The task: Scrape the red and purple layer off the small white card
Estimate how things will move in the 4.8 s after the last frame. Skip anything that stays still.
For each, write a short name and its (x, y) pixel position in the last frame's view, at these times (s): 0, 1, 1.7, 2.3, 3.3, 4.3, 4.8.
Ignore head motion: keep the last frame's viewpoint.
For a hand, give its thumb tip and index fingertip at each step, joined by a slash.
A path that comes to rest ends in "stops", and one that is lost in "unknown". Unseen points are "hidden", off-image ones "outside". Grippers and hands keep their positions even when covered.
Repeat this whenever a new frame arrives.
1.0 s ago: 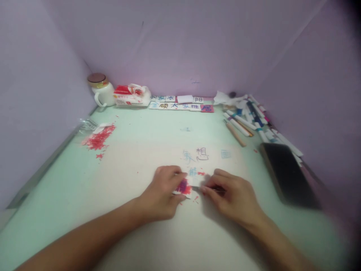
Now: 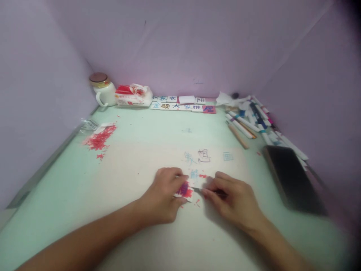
slim metal craft knife: (210, 192) (209, 190) (212, 183) (206, 186) (207, 191) (205, 191) (218, 183)
left hand: (183, 196)/(190, 182) (183, 197)/(190, 181) (181, 197)/(190, 180) (181, 195)/(188, 178) (184, 197)/(190, 181) (183, 198)/(190, 181) (184, 197)/(190, 172)
right hand: (205, 188)/(210, 196) (206, 186)/(209, 195) (209, 179)/(210, 186) (204, 183)/(203, 186) (200, 187)/(206, 195) (202, 187)/(205, 195) (211, 181)/(213, 185)

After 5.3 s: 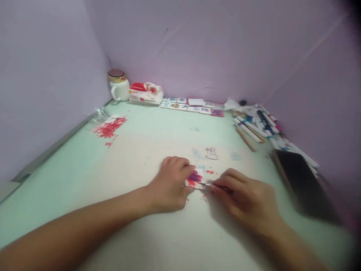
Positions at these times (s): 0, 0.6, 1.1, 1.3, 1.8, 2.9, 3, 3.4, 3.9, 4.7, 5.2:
slim metal craft knife: (217, 187) (214, 187) (214, 185) (214, 186) (219, 187) (217, 185) (217, 185) (222, 182) (215, 183) stops
left hand: (191, 187)/(196, 174) (191, 187)/(195, 174) (190, 186)/(197, 176) (190, 186)/(196, 175) (190, 186)/(196, 176) (190, 187)/(196, 176) (190, 187)/(196, 176) (200, 197)/(191, 172) (192, 190)/(194, 176) stops
right hand: (216, 184)/(213, 187) (213, 181)/(212, 184) (211, 179)/(213, 186) (212, 180)/(212, 187) (219, 182)/(216, 187) (215, 179)/(217, 185) (215, 179)/(216, 186) (220, 181)/(220, 185) (215, 181)/(216, 185) (217, 179)/(214, 184) (213, 180)/(213, 186)

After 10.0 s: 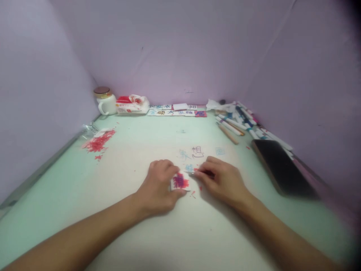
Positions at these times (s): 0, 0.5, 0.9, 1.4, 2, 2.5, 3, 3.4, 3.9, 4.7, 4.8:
small white card with red and purple patch: (180, 181) (180, 182) (180, 182) (181, 183) (180, 181) (180, 182) (181, 182) (189, 172) (181, 181) (178, 178) (179, 178)
slim metal craft knife: (202, 174) (202, 173) (203, 181) (203, 182) (201, 181) (201, 180) (206, 179) (219, 161) (214, 163) (203, 180) (203, 180)
left hand: (183, 190)/(181, 176) (182, 190)/(181, 177) (182, 190)/(181, 177) (182, 190)/(181, 177) (183, 187)/(178, 178) (183, 187)/(178, 179) (183, 189)/(181, 177) (178, 183)/(192, 180) (181, 186)/(183, 169) stops
right hand: (197, 172)/(200, 177) (199, 173)/(202, 179) (201, 178)/(204, 185) (202, 181)/(206, 189) (198, 180)/(203, 189) (200, 179)/(203, 185) (204, 178)/(207, 184) (214, 157)/(216, 166) (213, 159)/(213, 169) (202, 178)/(202, 183) (202, 178)/(202, 183)

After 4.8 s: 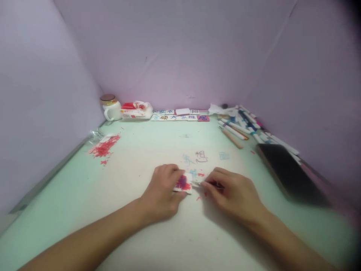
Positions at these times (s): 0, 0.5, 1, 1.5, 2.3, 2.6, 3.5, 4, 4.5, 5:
left hand: (183, 191)/(185, 177) (186, 194)/(184, 180) (187, 196)/(185, 182) (186, 195)/(185, 184) (186, 194)/(186, 183) (186, 195)/(186, 183) (182, 193)/(187, 180) (182, 193)/(186, 179) (188, 199)/(187, 180) (186, 197)/(187, 180)
right hand: (206, 183)/(206, 188) (203, 184)/(205, 190) (202, 185)/(206, 192) (202, 186)/(209, 196) (202, 186)/(213, 197) (202, 186)/(213, 196) (203, 185)/(206, 192) (202, 186)/(208, 196) (202, 187)/(207, 195) (203, 188)/(210, 198)

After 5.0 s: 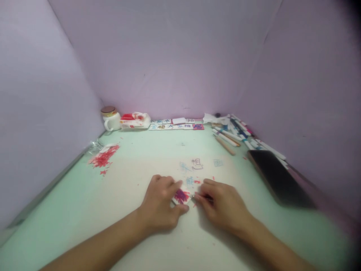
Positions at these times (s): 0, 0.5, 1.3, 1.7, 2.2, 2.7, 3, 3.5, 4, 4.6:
slim metal craft knife: (202, 198) (203, 200) (206, 196) (203, 199) (201, 201) (200, 202) (198, 202) (197, 199) (204, 200) (207, 181)
left hand: (184, 204)/(184, 187) (185, 205)/(186, 187) (182, 208)/(190, 187) (186, 209)/(186, 191) (187, 211)/(186, 192) (188, 211)/(186, 192) (187, 212)/(186, 192) (187, 211)/(187, 192) (186, 210)/(185, 190) (182, 204)/(186, 183)
right hand: (199, 195)/(207, 205) (202, 196)/(205, 204) (202, 193)/(202, 198) (199, 194)/(201, 198) (196, 199)/(200, 201) (193, 198)/(197, 202) (193, 196)/(198, 203) (199, 194)/(199, 205) (207, 196)/(208, 205) (205, 181)/(205, 186)

